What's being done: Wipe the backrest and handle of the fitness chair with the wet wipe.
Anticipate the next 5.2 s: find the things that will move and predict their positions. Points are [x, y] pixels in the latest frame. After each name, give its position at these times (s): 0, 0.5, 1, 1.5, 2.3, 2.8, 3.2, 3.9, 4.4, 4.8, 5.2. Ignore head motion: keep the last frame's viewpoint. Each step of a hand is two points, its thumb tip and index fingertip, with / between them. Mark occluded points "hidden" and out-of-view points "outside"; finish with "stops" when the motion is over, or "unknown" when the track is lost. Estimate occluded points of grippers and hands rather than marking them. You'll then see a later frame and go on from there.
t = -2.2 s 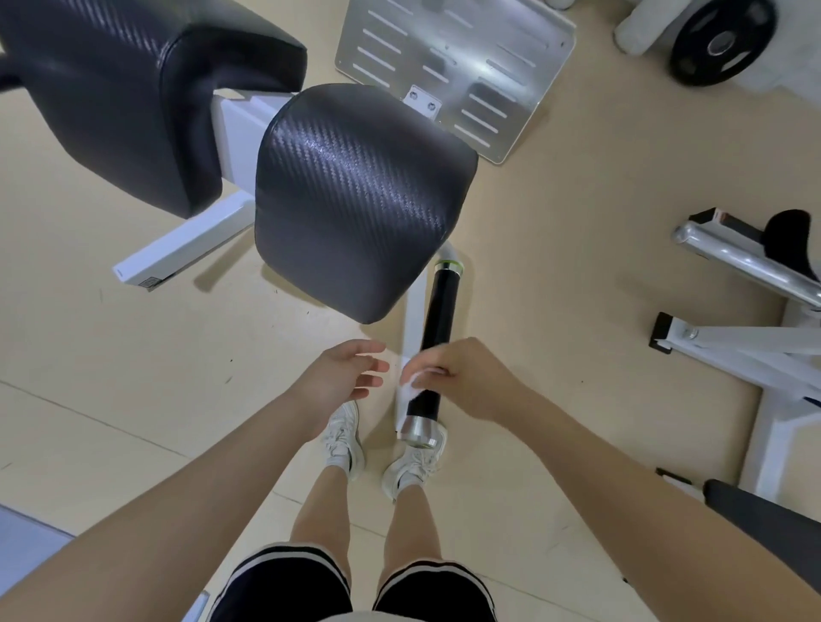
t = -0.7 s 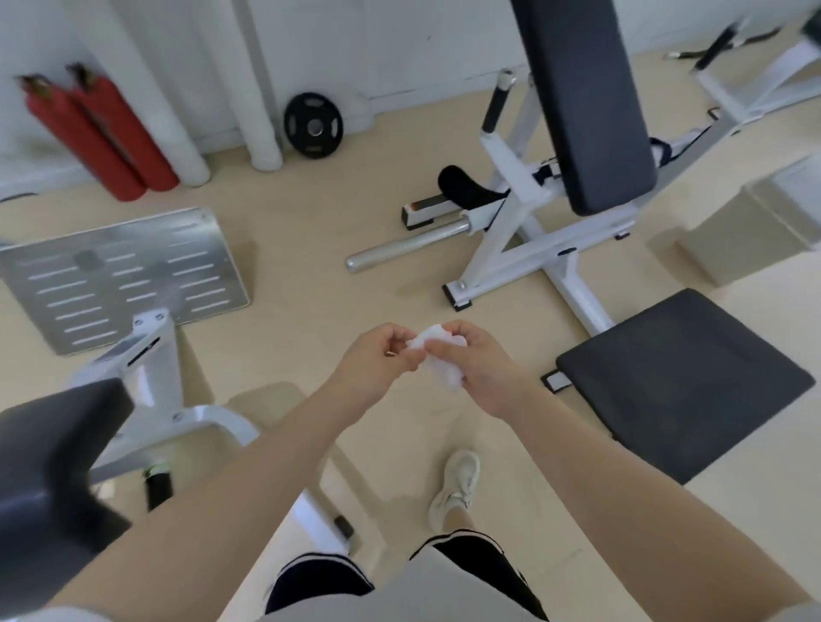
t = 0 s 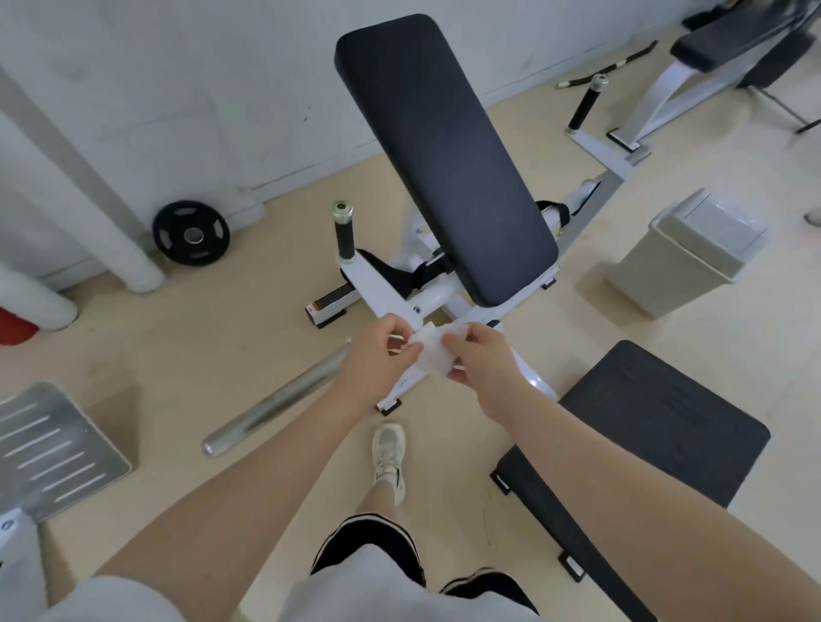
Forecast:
white wet wipe: [436, 346] [481, 176] [460, 97] [367, 35] [354, 46] [382, 65] [394, 67] [376, 45] [396, 32] [424, 89] [412, 29]
left hand: [419, 342]/[414, 344] [456, 185]/[481, 173] [421, 106]/[395, 89] [402, 127]/[358, 83] [398, 124]/[351, 91] [400, 127]/[353, 92] [399, 126]/[362, 79] [420, 118]/[371, 93] [421, 119]/[372, 92] [422, 118]/[373, 92] [421, 116]/[380, 85]
right hand: [448, 335]/[444, 334] [474, 161]/[468, 171] [462, 90]/[457, 82] [369, 38]/[363, 29] [353, 72]/[343, 49] [387, 91]/[377, 74] [398, 93]/[382, 69] [386, 61]/[369, 48] [398, 55]/[384, 34] [441, 113]/[419, 97] [413, 53]/[402, 33]

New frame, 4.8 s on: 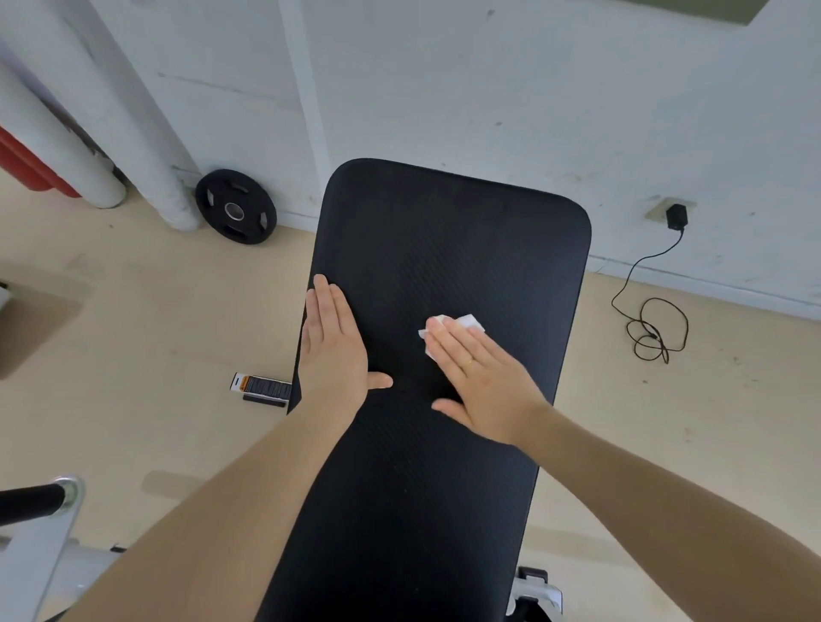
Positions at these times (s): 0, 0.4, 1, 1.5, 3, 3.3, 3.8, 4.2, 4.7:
white wet wipe: [452, 328] [518, 218] [543, 226] [551, 231] [489, 353] [441, 464] [419, 398] [439, 348] [366, 444]
left hand: [395, 375]/[329, 282] [395, 373]/[340, 284] [464, 358]/[361, 310] [463, 357]/[359, 308] [406, 495]/[342, 405] [388, 507]/[344, 405] [370, 511]/[344, 407] [359, 492]/[324, 399] [336, 481]/[295, 386]
right hand: [434, 397]/[433, 334] [480, 261]/[498, 209] [521, 254]/[524, 214] [553, 255]/[548, 219] [480, 380]/[475, 343] [440, 503]/[423, 468] [408, 441]/[392, 403] [428, 374]/[426, 336] [383, 484]/[351, 448]

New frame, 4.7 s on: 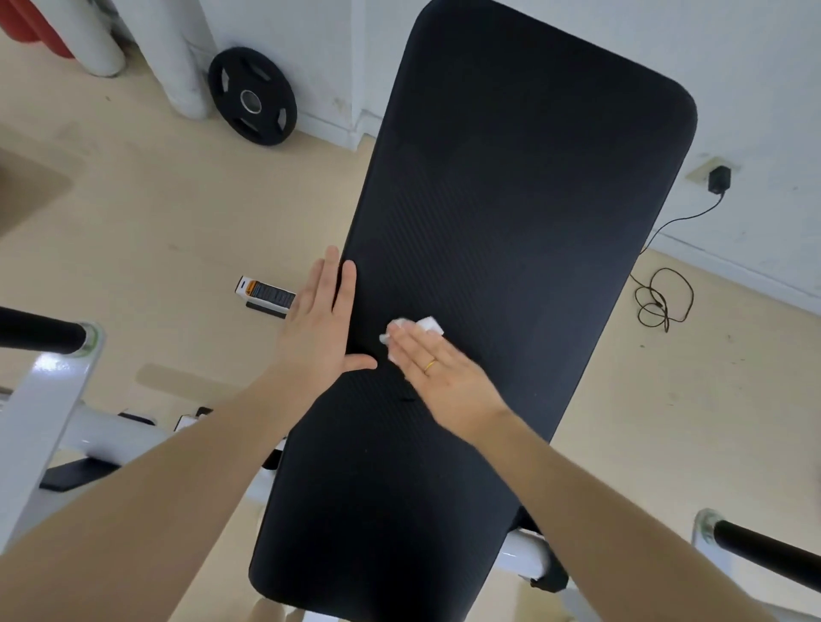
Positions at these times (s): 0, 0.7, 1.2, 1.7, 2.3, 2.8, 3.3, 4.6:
white wet wipe: [413, 331] [395, 293] [375, 239] [404, 279] [419, 348] [400, 446] [464, 343] [542, 325]
left hand: [379, 362]/[347, 257] [369, 373]/[346, 271] [306, 330]/[290, 259] [294, 434]/[318, 345] [297, 441]/[316, 344] [324, 420]/[329, 335] [372, 415]/[379, 321] [448, 433]/[461, 350]
right hand: [426, 371]/[397, 333] [394, 344]/[373, 297] [362, 289]/[344, 233] [387, 315]/[384, 267] [407, 377]/[404, 333] [405, 482]/[384, 441] [440, 378]/[449, 331] [569, 354]/[557, 310]

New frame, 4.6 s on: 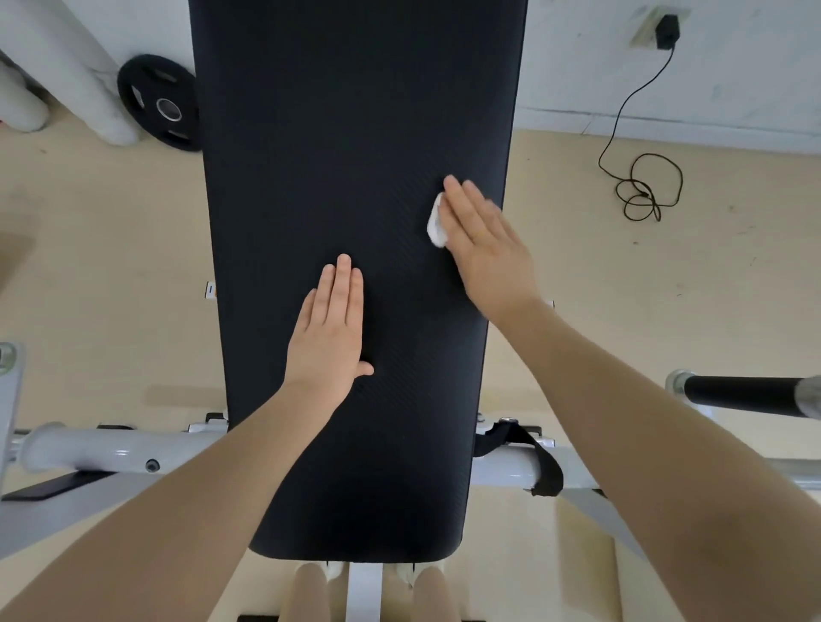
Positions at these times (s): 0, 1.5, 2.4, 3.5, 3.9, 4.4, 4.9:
white wet wipe: [439, 222] [443, 323] [348, 427] [238, 470] [249, 412] [248, 430] [270, 534]
left hand: [377, 359]/[350, 266] [362, 446]/[327, 363] [313, 463]/[262, 384] [213, 480]/[238, 431] [227, 472]/[240, 429] [224, 485]/[246, 442] [230, 499]/[244, 459]
right hand: [476, 244]/[449, 201] [463, 341]/[445, 321] [376, 455]/[341, 428] [230, 493]/[233, 471] [278, 435]/[248, 410] [254, 438]/[249, 417] [297, 533]/[265, 543]

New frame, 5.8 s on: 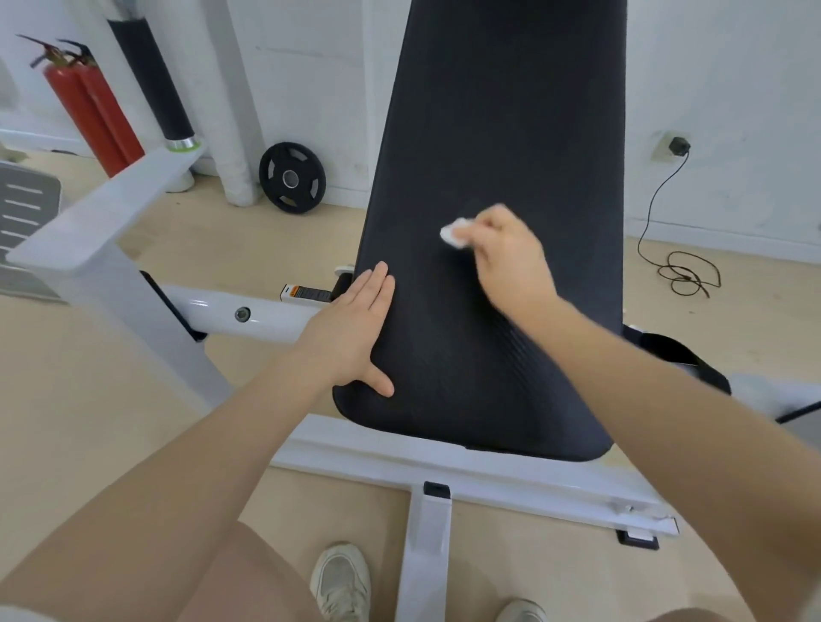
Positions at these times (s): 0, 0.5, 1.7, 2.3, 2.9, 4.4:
white wet wipe: [455, 233] [433, 385] [560, 242] [578, 298] [557, 427] [510, 420]
left hand: [397, 388]/[391, 267] [401, 391]/[399, 269] [476, 431]/[475, 334] [507, 438]/[508, 335] [514, 442]/[506, 341] [400, 451]/[373, 367]
right hand: [470, 237]/[449, 230] [465, 414]/[425, 394] [558, 266]/[571, 267] [595, 312]/[573, 305] [597, 430]/[562, 423] [495, 427]/[491, 446]

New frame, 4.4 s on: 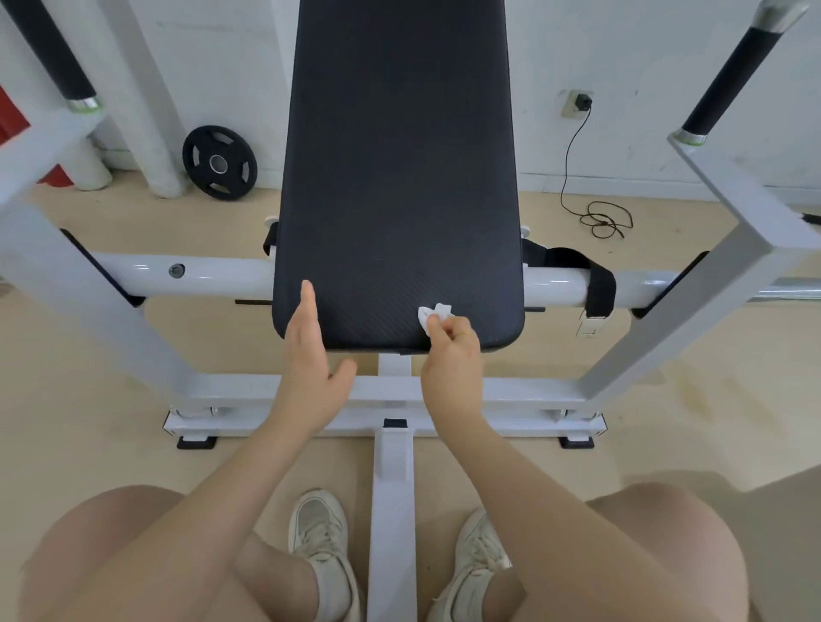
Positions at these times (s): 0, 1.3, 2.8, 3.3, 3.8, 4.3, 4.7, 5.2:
white wet wipe: [434, 317] [278, 84] [287, 42] outside outside outside outside outside
left hand: [341, 356]/[306, 283] [297, 159]/[295, 150] [293, 151]/[292, 157] [302, 28]/[297, 41] outside outside outside outside
right hand: [422, 325]/[420, 342] [289, 80]/[276, 78] [291, 69]/[308, 77] outside outside outside outside outside

